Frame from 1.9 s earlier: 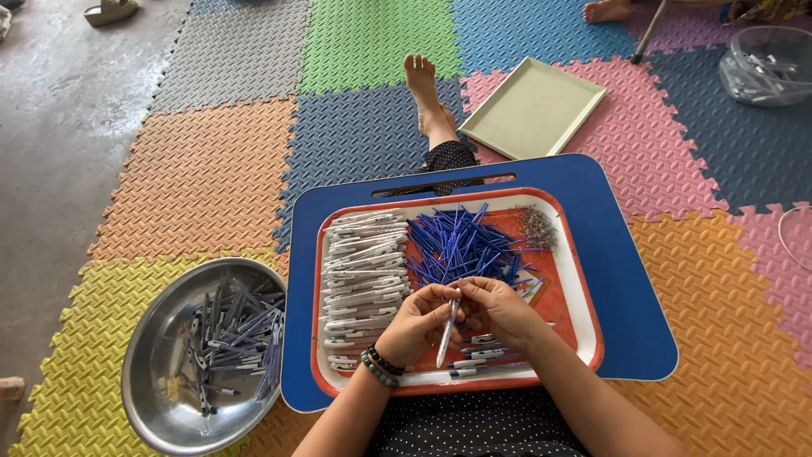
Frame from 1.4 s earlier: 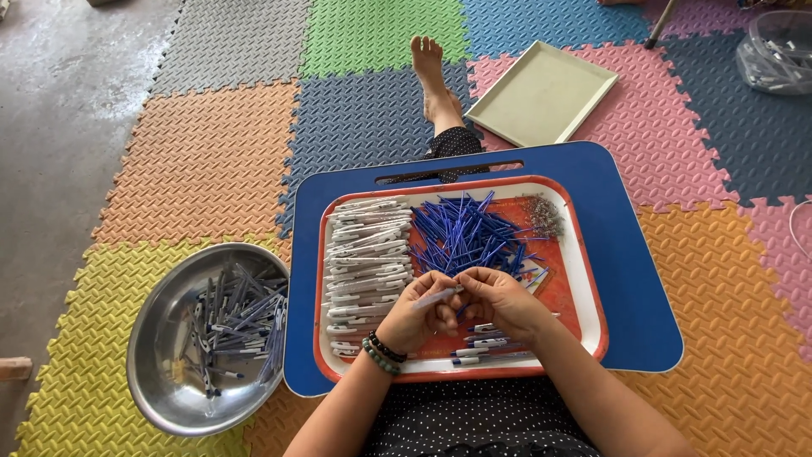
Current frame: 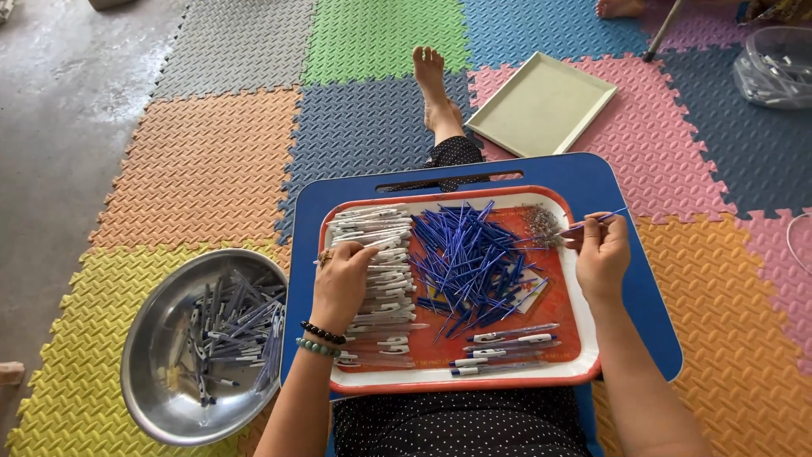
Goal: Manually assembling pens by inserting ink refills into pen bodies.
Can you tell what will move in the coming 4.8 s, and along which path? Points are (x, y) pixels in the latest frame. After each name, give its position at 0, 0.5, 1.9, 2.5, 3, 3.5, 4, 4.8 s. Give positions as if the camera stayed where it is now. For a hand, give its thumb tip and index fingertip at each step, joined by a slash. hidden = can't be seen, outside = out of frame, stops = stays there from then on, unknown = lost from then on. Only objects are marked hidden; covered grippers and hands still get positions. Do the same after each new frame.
thin blue ink refill: (594, 220) (603, 223) (591, 225) (501, 245) (491, 243) (491, 260) (492, 263) (492, 276)
white and clear pen body: (513, 341) (513, 341) (439, 287) (455, 274) (451, 290) (455, 288) (458, 290) (457, 295)
left hand: (366, 259)/(376, 252) (472, 337)/(475, 334) (409, 260)/(417, 257) (441, 288)/(433, 279) (453, 292)/(447, 266) stops
right hand: (596, 218)/(592, 218) (596, 222)/(598, 221) (596, 223)/(589, 222) (484, 250)/(484, 249) (487, 243)/(485, 243) (460, 272)/(467, 267) (462, 275)/(469, 269) (453, 277)/(459, 270)

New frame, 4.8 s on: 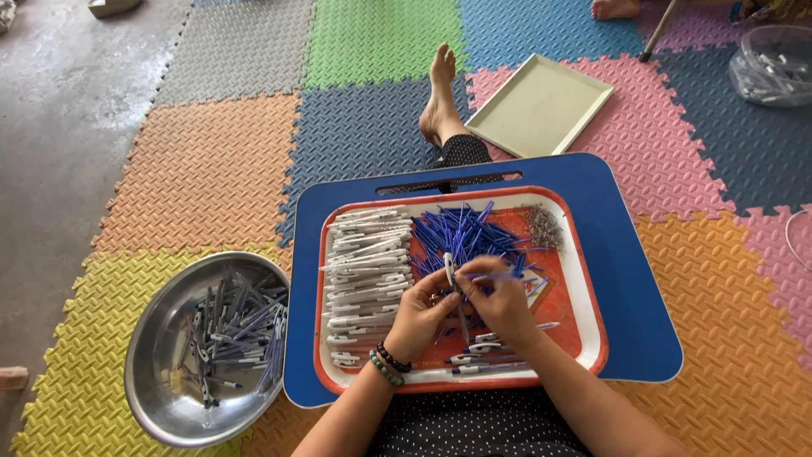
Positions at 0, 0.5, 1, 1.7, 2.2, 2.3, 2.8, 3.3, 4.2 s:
thin blue ink refill: (492, 277) (492, 269) (488, 281) (486, 257) (522, 233) (533, 225) (470, 251) (502, 239) (599, 224)
white and clear pen body: (457, 296) (454, 295) (456, 294) (465, 314) (470, 334) (468, 333) (458, 323) (451, 324) (373, 238)
left hand: (456, 294)/(451, 267) (453, 295)/(447, 267) (456, 295)/(447, 266) (467, 316)/(468, 288) (471, 338)/(481, 306) (469, 338)/(480, 297) (459, 323)/(463, 273) (453, 309)/(455, 281) (392, 245)/(397, 233)
right hand: (454, 278)/(459, 271) (457, 281)/(466, 274) (451, 284)/(456, 279) (476, 253)/(465, 263) (527, 218)/(510, 224) (546, 210)/(528, 216) (480, 251)/(470, 259) (498, 237)/(493, 245) (590, 221)/(586, 223)

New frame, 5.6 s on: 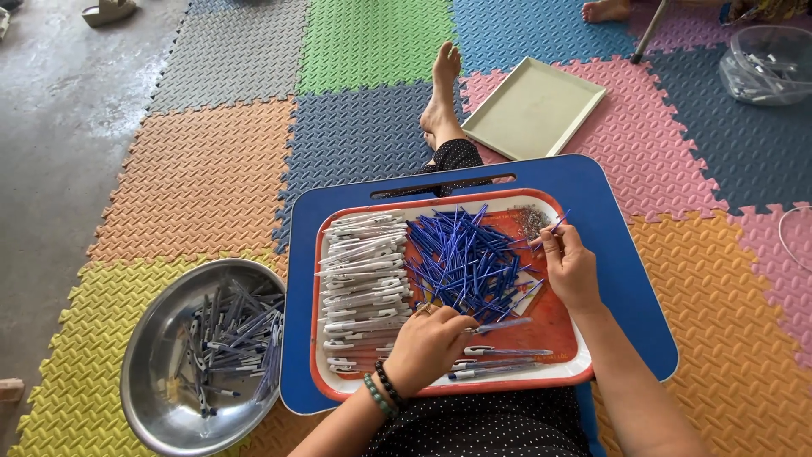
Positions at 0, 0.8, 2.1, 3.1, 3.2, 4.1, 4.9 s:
thin blue ink refill: (551, 228) (489, 254) (485, 277) (482, 255) (484, 254) (463, 248) (577, 213)
white and clear pen body: (492, 326) (455, 297) (451, 300) (456, 306) (459, 307) (452, 316) (359, 262)
left hand: (467, 333)/(473, 324) (453, 280)/(445, 252) (450, 292)/(444, 265) (457, 302)/(457, 279) (461, 306)/(462, 282) (453, 309)/(454, 269) (371, 270)/(381, 258)
right hand: (544, 236)/(545, 234) (465, 272)/(469, 266) (451, 285)/(458, 279) (472, 250)/(466, 257) (465, 254)/(468, 264) (467, 257)/(461, 259) (569, 210)/(569, 219)

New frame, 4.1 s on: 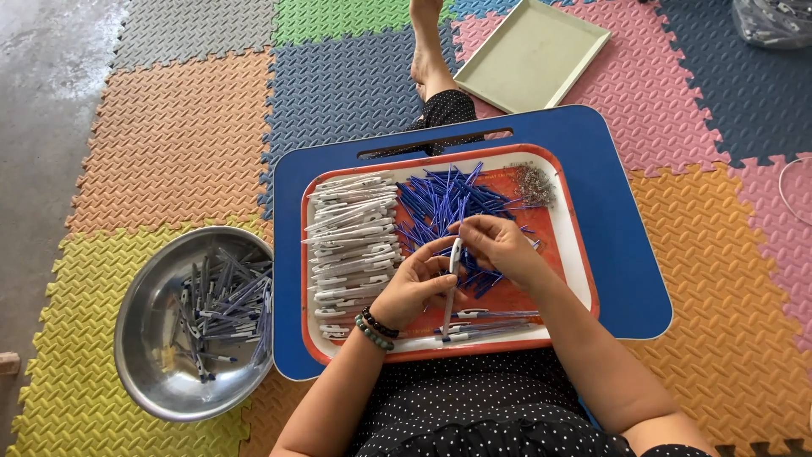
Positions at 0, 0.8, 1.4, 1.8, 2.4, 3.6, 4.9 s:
thin blue ink refill: (462, 216) (582, 176) (596, 181) (603, 178) (533, 209) (481, 255) (474, 240)
white and clear pen body: (450, 287) (354, 234) hidden hidden hidden hidden hidden
white and clear pen body: (497, 314) (497, 314) (497, 314) (512, 314) (456, 272) (446, 278) (452, 300)
left hand: (452, 278)/(452, 237) (366, 241)/(376, 228) (381, 253)/(394, 242) (468, 313)/(466, 313) (437, 253)/(439, 245) (426, 242)/(434, 226) (453, 267)/(454, 258)
right hand: (466, 224)/(459, 227) (574, 172)/(573, 182) (597, 176)/(586, 179) (597, 178)/(594, 175) (500, 215)/(503, 216) (443, 268)/(448, 262) (459, 243)/(462, 254)

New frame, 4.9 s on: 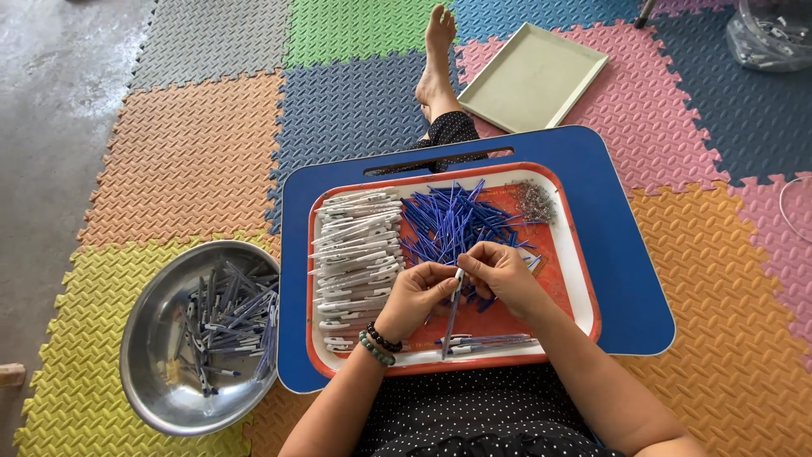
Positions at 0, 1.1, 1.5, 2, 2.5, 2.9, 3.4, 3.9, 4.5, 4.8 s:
thin blue ink refill: (475, 253) (479, 243) (478, 252) (565, 205) (571, 204) (578, 204) (588, 204) (588, 202) (497, 244) (486, 264)
white and clear pen body: (453, 311) (447, 325) (437, 322) (382, 310) hidden hidden hidden hidden hidden hidden
white and clear pen body: (488, 340) (488, 340) (488, 340) (488, 340) (488, 340) (489, 335) (481, 333) (470, 323) (451, 279) (447, 285)
left hand: (454, 279)/(455, 270) (455, 284)/(456, 267) (446, 282)/(450, 275) (404, 323)/(404, 315) (449, 335)/(447, 325) (464, 350)/(462, 336) (443, 354)/(435, 341) (440, 327)/(435, 325) (427, 255)/(435, 244) (424, 257)/(435, 245)
right hand: (460, 256)/(463, 267) (476, 243)/(468, 252) (475, 248)/(474, 250) (548, 209)/(561, 215) (551, 207)/(564, 215) (559, 206)/(566, 207) (570, 204)/(574, 203) (570, 204)/(572, 203) (465, 255)/(469, 252) (450, 274)/(454, 271)

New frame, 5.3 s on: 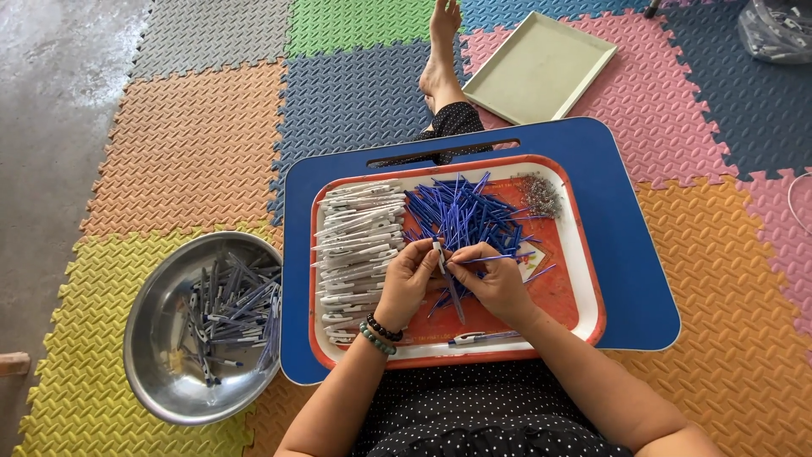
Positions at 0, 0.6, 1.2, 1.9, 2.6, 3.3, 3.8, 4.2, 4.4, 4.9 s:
thin blue ink refill: (490, 259) (479, 258) (479, 250) (524, 221) (467, 240) (473, 246) (476, 242) (476, 246) (477, 244) (495, 228)
white and clear pen body: (449, 279) (448, 279) (458, 309) (455, 323) (453, 314) (443, 315) (445, 305) (452, 311) (434, 303) (416, 303)
left hand: (429, 250)/(438, 240) (432, 252)/(436, 239) (460, 278)/(458, 266) (464, 289)/(471, 271) (454, 275)/(457, 260) (447, 270)/(453, 269) (447, 266)/(451, 269) (453, 272)/(452, 270) (448, 268)/(449, 269) (421, 260)/(427, 245)
right hand: (448, 268)/(453, 264) (452, 263)/(458, 244) (466, 250)/(468, 262) (537, 209)/(523, 209) (465, 254)/(460, 258) (472, 248)/(469, 247) (468, 250)/(465, 250) (464, 261)/(466, 252) (467, 255)/(468, 249) (481, 235)/(483, 233)

